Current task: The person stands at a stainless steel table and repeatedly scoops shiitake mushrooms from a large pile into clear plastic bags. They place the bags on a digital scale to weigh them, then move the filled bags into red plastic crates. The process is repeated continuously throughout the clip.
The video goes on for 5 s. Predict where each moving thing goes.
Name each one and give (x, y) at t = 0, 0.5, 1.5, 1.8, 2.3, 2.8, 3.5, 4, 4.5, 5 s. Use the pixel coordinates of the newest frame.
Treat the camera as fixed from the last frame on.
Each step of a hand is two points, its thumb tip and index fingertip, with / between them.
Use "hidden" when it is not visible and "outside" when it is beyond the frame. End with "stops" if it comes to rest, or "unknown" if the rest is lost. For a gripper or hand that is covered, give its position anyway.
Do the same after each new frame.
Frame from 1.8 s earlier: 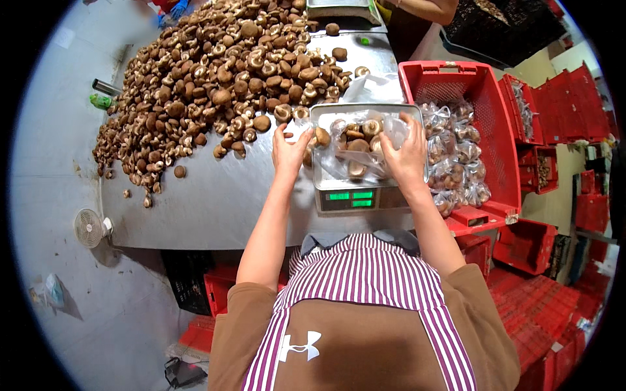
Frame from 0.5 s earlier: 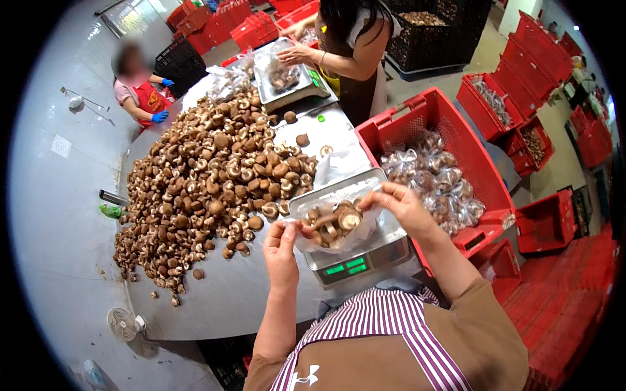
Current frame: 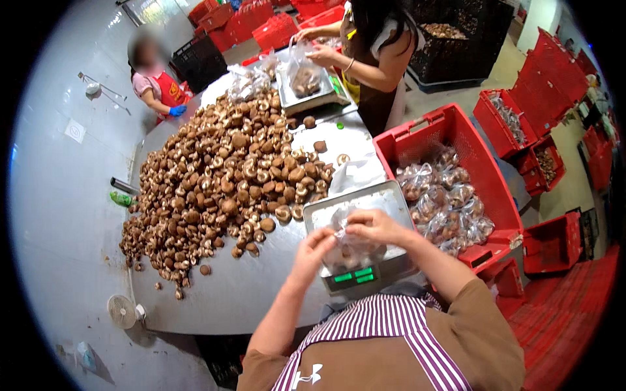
clear bag of mushrooms: (350, 244) (339, 235) (350, 230) (372, 211) (407, 163) (407, 175) (412, 163) stops
clear bag of mushrooms: hidden hidden hidden hidden hidden hidden (353, 174) (340, 202) (305, 250) (285, 282)
left hand: (333, 239)/(336, 235) (307, 216)/(311, 219) (334, 205)/(334, 194) (390, 254)/(398, 232) (363, 235)/(368, 226) (360, 224)/(363, 220) (340, 185)/(341, 184) (323, 197)/(326, 195) (279, 264)/(288, 246) (258, 278)/(255, 270)
right hand: (349, 229)/(345, 225) (358, 241)/(355, 240) (356, 250)/(359, 238) (382, 206)/(382, 200) (412, 142)/(413, 138) (399, 158)/(400, 153) (365, 158)/(366, 158) (345, 213)/(348, 209) (318, 219)/(318, 235) (298, 265)/(299, 265)

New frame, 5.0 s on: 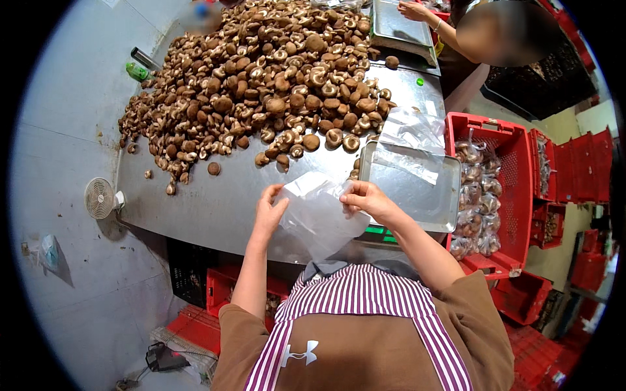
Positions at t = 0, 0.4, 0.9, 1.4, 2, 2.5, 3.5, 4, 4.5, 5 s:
clear bag of mushrooms: (318, 213) (322, 213) (304, 196) (294, 192) (295, 211) (282, 177) (288, 145) (289, 146) (287, 167) (291, 181)
left hand: (285, 199)/(284, 188) (315, 213)/(309, 204) (263, 205)/(255, 198) (265, 211)/(267, 205) (249, 210)/(254, 212) (245, 175)/(256, 169) (254, 122)/(265, 127) (275, 120)/(280, 121) (257, 164)/(264, 162) (254, 183)/(262, 185)
right hand: (343, 201)/(342, 201) (315, 206)/(314, 205) (335, 172)/(338, 180) (335, 178)/(333, 170) (339, 181)/(334, 182) (318, 157)/(311, 160) (314, 107)/(315, 116) (297, 118)/(301, 117) (324, 151)/(316, 147) (364, 162)/(376, 144)

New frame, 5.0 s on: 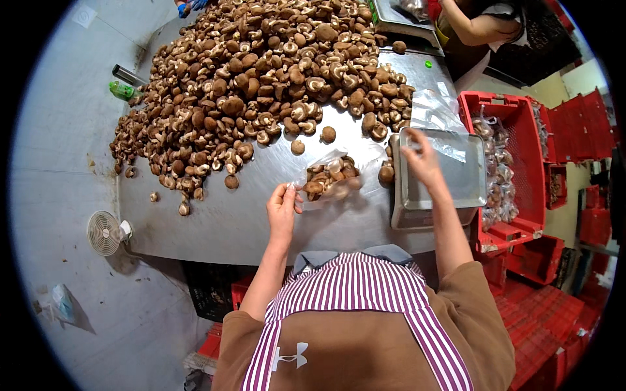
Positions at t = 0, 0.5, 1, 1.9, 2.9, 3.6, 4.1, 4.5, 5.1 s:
clear bag of mushrooms: (331, 179) (332, 178) (333, 179) (328, 179) (448, 176) stops
shiitake mushroom: (386, 174) (386, 174) (386, 174) (386, 174) (386, 174) (386, 174) (385, 170) (368, 171) (443, 167)
left hand: (291, 187)/(299, 188) (294, 183)/(302, 185) (285, 186)/(293, 187) (287, 183)/(292, 186) (421, 175)/(417, 167) (384, 162)/(381, 153) (383, 177)/(383, 155) (366, 177)/(357, 168) (438, 173)/(444, 149)
right hand: (402, 149)/(408, 129) (433, 126)/(449, 113) (418, 117)/(424, 124) (361, 161)/(368, 151) (491, 196)/(488, 189) (498, 206)/(494, 198) (486, 218)/(483, 211) (484, 205)/(480, 200) (497, 205)/(495, 196)

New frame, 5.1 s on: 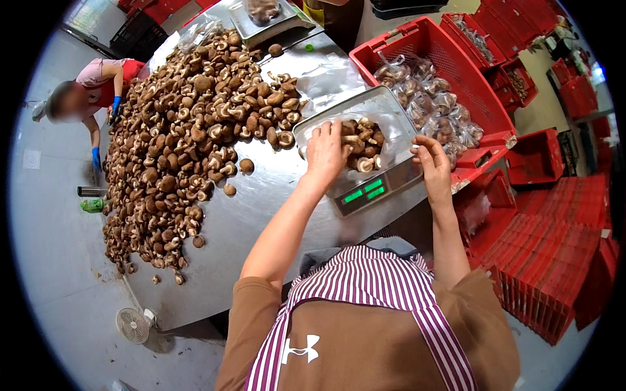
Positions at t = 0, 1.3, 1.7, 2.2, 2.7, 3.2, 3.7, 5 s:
clear bag of mushrooms: (364, 145) (349, 147) (353, 145) (351, 146) (356, 145) (348, 145) (355, 142) (354, 155)
small shiitake mushroom: (230, 190) (230, 190) (230, 189) (260, 150) (352, 124) hidden hidden hidden
left hand: (347, 149)/(338, 124) (312, 177)/(307, 173) (238, 190)/(224, 185) (270, 155)/(260, 146) (349, 141)/(339, 119) (329, 162)/(310, 153) (313, 153)/(320, 157) (339, 152)/(344, 154)
right hand: (422, 147)/(417, 138) (373, 138)/(382, 132) (382, 137)/(387, 136) (382, 141)/(387, 137) (385, 148)/(392, 143) (371, 144)/(386, 135) (402, 117)/(395, 127) (336, 134)/(333, 145)

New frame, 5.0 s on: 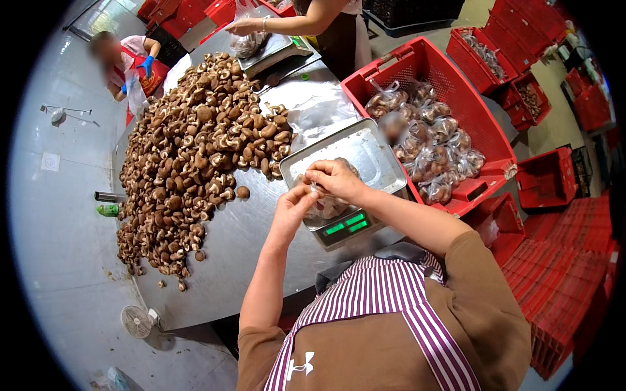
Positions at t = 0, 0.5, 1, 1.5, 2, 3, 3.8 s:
clear bag of mushrooms: (328, 194) (347, 186) (403, 165) (458, 153) (470, 158) stops
empty clear plastic bag: hidden hidden hidden hidden hidden (309, 130) (324, 177)
left hand: (311, 191)/(317, 192) (321, 159)/(325, 149) (427, 222)/(433, 194) (379, 206)/(381, 195) (333, 192)/(334, 185) (298, 161)/(290, 152) (279, 151)/(273, 147)
right hand: (310, 173)/(309, 183) (321, 233)/(323, 230) (408, 170)/(410, 149) (462, 145)/(463, 146) (324, 106)/(324, 98) (319, 114)/(321, 111) (334, 147)/(335, 146)

